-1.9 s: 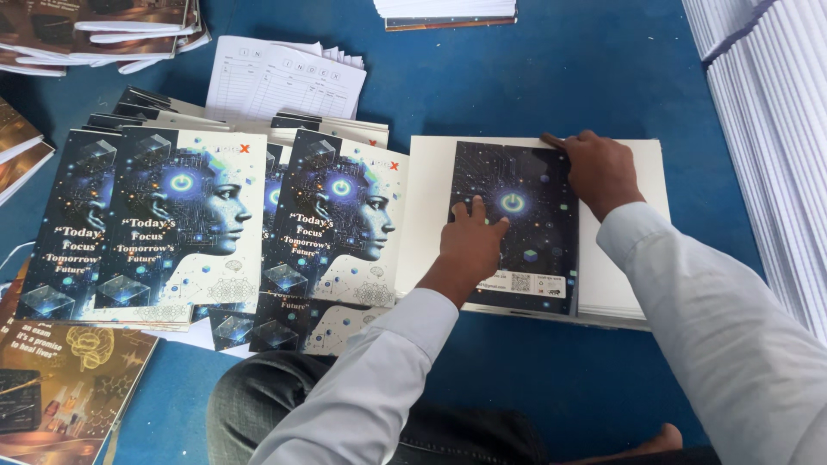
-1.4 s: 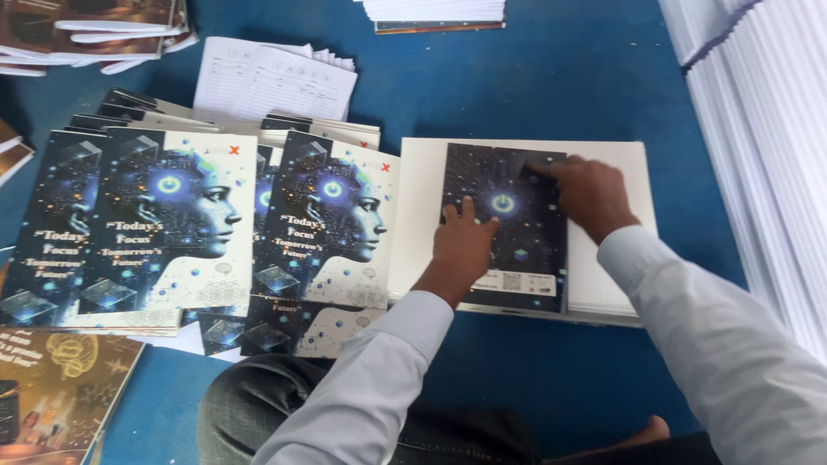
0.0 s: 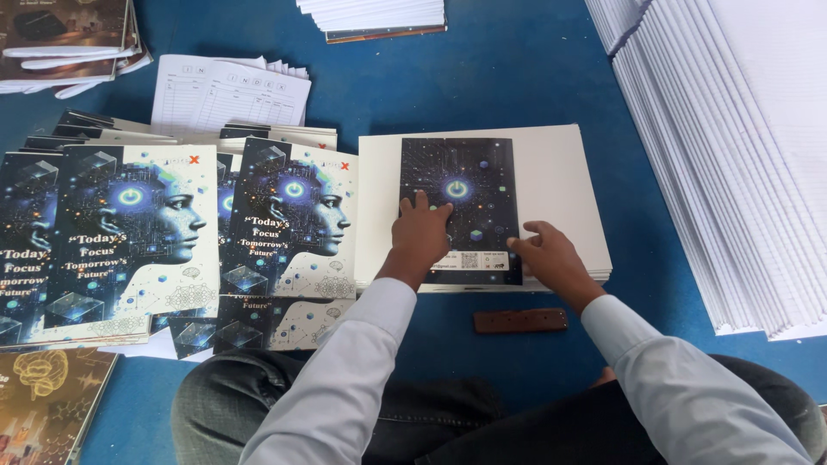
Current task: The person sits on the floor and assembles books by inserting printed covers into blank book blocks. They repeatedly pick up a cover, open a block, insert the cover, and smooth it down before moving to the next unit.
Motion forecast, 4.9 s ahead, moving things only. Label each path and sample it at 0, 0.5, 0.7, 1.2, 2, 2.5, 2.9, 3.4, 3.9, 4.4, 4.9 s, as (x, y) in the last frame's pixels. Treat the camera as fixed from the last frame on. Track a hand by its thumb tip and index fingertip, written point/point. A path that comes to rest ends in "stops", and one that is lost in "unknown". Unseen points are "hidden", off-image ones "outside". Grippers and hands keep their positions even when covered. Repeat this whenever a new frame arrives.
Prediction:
printed robot-face notebook cover: (459, 211) (451, 199) (426, 189) (303, 179) (289, 213) stops
printed robot-face notebook cover: hidden hidden (504, 216) (504, 216) (469, 217) (473, 202) (481, 201) (491, 203) (486, 208) (481, 209) (490, 211)
left hand: (439, 238)/(449, 207) (522, 259)/(481, 192) (474, 228)/(459, 183) (259, 212)/(241, 160) (231, 243)/(207, 218) (334, 206)/(336, 216) (369, 225)/(357, 210) (379, 234)/(374, 225) (374, 238)/(370, 231) (370, 231)/(365, 209) (374, 233)/(375, 225)
right hand: (511, 240)/(527, 228) (527, 206)/(503, 224) (528, 207)/(511, 223) (549, 229)/(588, 213) (587, 215)/(615, 207) (604, 204)/(610, 198) (614, 202)/(618, 190) (609, 203)/(625, 189) (601, 219)/(621, 210) (595, 225)/(606, 218) (597, 209)/(618, 200)

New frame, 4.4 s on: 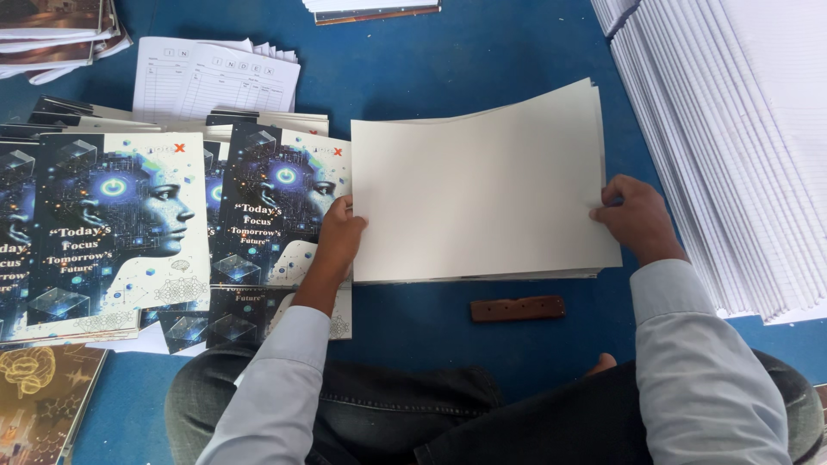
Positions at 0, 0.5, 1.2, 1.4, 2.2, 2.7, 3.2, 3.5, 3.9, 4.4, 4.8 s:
printed robot-face notebook cover: (481, 194) (490, 196) (515, 169) (505, 165) (443, 168) (438, 176) (434, 178) (434, 179) stops
left hand: (365, 220)/(360, 198) (369, 222)/(371, 214) (390, 195)/(395, 180) (395, 196)/(393, 176) (395, 195)/(393, 178) (403, 197)/(397, 189) (402, 198)/(398, 191) (400, 196)/(398, 190) (398, 194)/(398, 188) (398, 198)/(401, 178) (431, 216)/(423, 202)
right hand: (592, 214)/(603, 206) (594, 197)/(615, 189) (639, 149)/(635, 151) (632, 125)/(610, 145) (475, 200)/(480, 147) (469, 207)/(471, 160) (465, 209)/(467, 164) (464, 208)/(465, 163) (464, 209)/(465, 164) (446, 211)/(464, 166) (448, 210)/(465, 165)

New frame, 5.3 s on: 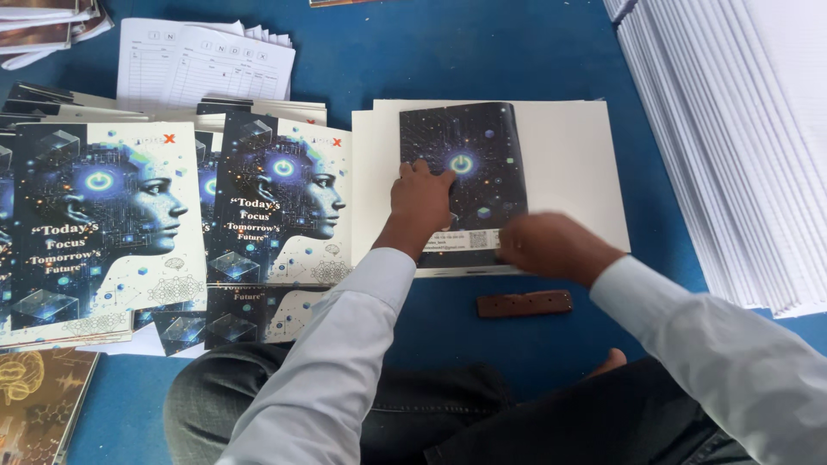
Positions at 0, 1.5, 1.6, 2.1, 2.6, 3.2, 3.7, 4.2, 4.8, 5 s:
brown wooden creasing block: (523, 304) (500, 163) (500, 150) (503, 108) (503, 211) (504, 312) (517, 315) stops
printed robot-face notebook cover: (463, 185) (465, 191) (466, 194) (468, 199) (463, 191) (461, 192) (462, 188) (440, 148) (262, 200) (237, 214)
left hand: (446, 221)/(451, 174) (443, 214)/(454, 185) (443, 214)/(453, 185) (441, 216)/(453, 182) (439, 212)/(454, 181) (446, 223)/(453, 182) (473, 219)/(466, 203) (493, 166)/(460, 135) (199, 219)/(178, 167) (167, 240)/(140, 193)
right hand: (502, 250)/(514, 252) (522, 176)/(516, 167) (524, 159)/(516, 153) (518, 120)/(516, 116) (523, 216)/(511, 210) (519, 308)/(511, 290) (514, 247)/(536, 219) (520, 226)/(499, 198) (592, 220)/(622, 226) (605, 219)/(636, 213)

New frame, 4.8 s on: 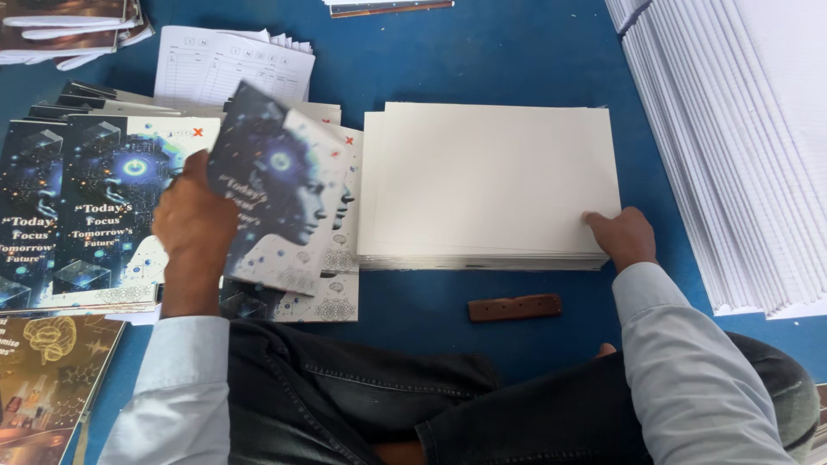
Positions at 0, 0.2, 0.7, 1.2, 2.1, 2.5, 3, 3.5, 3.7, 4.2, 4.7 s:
printed robot-face notebook cover: (275, 190) (252, 203) (264, 220) stops
printed robot-face notebook cover: (495, 178) (499, 177) (491, 156) (501, 174) (464, 158) (455, 173) (449, 175) (448, 178) (448, 178) (450, 178) (456, 179)
left hand: (218, 201)/(202, 154) (189, 220)/(167, 177) (335, 167)/(327, 175) (384, 193)/(376, 177) (388, 190)/(385, 172) (395, 191)/(392, 179) (397, 188)/(393, 182) (396, 186)/(392, 179) (390, 183)/(391, 178) (410, 192)/(410, 185) (438, 222)/(428, 192)
right hand: (585, 216)/(616, 224) (596, 214)/(627, 209) (619, 180)/(620, 170) (626, 160)/(623, 161) (467, 170)/(461, 149) (449, 191)/(470, 138) (441, 195)/(463, 147) (436, 196)/(459, 149) (434, 193)/(465, 144) (434, 190)/(473, 148) (493, 248)/(500, 245)

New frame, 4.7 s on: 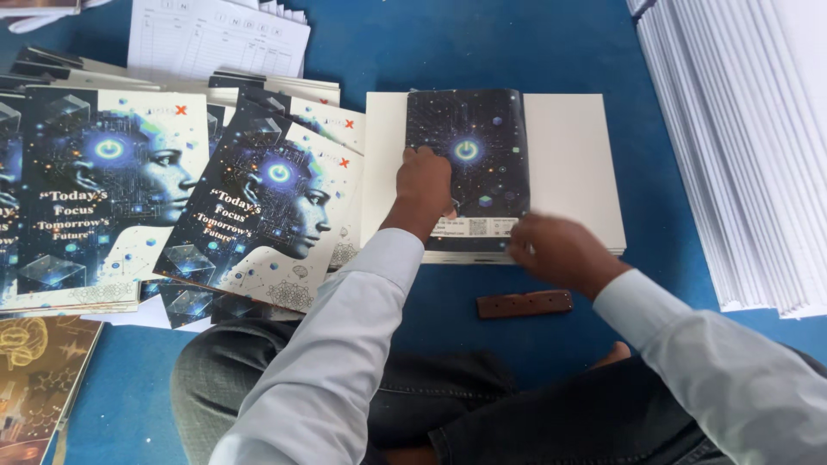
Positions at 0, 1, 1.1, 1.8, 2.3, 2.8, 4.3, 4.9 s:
brown wooden creasing block: (523, 304) (497, 292) (490, 262) (507, 148) (513, 98) (510, 143) (531, 289) (531, 289)
printed robot-face notebook cover: (468, 171) (465, 173) (465, 173) (467, 174) (465, 174) (467, 173) (468, 169) (455, 144)
left hand: (448, 217)/(436, 184) (448, 214)/(450, 167) (448, 215)/(449, 168) (445, 205)/(449, 171) (442, 202)/(450, 161) (445, 185)/(454, 165) (456, 195)/(453, 172) (498, 193)/(484, 145)
right hand: (509, 248)/(516, 243) (521, 302)/(516, 294) (514, 277)/(502, 262) (528, 159)/(524, 152) (531, 112)/(521, 103) (531, 146)/(521, 147) (528, 217)/(534, 212) (554, 181)/(549, 200)

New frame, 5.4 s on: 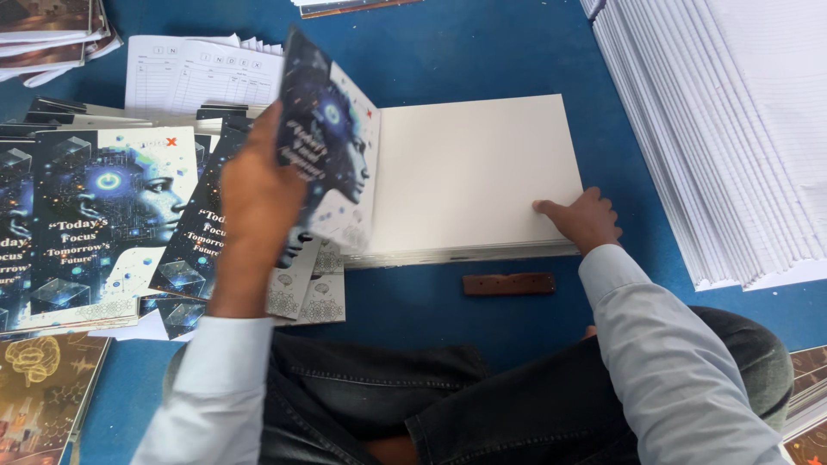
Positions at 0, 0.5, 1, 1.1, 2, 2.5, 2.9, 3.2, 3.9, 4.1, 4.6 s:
printed robot-face notebook cover: (326, 149) (242, 198) (267, 194) stops
printed robot-face notebook cover: (461, 174) (461, 174) (446, 172) (445, 171) (458, 166) (464, 163) (487, 163) (471, 160) (444, 142) (440, 148) (432, 158)
left hand: (285, 169)/(272, 101) (185, 240)/(178, 207) (272, 215)/(272, 197) (302, 213)/(303, 197) (364, 204)/(362, 213) (365, 218)/(349, 194) (380, 197)/(374, 192) (391, 196)/(385, 192) (390, 199)/(383, 176) (388, 190)/(379, 168) (389, 186)/(382, 184)
right hand: (537, 208)/(586, 200) (535, 210)/(569, 202) (549, 194)/(580, 186) (568, 181)/(582, 178) (568, 182)/(580, 191) (587, 179)/(607, 165) (618, 141)/(620, 146) (535, 137)/(546, 147) (448, 171)/(472, 104) (444, 174)/(471, 111) (427, 183)/(455, 123)

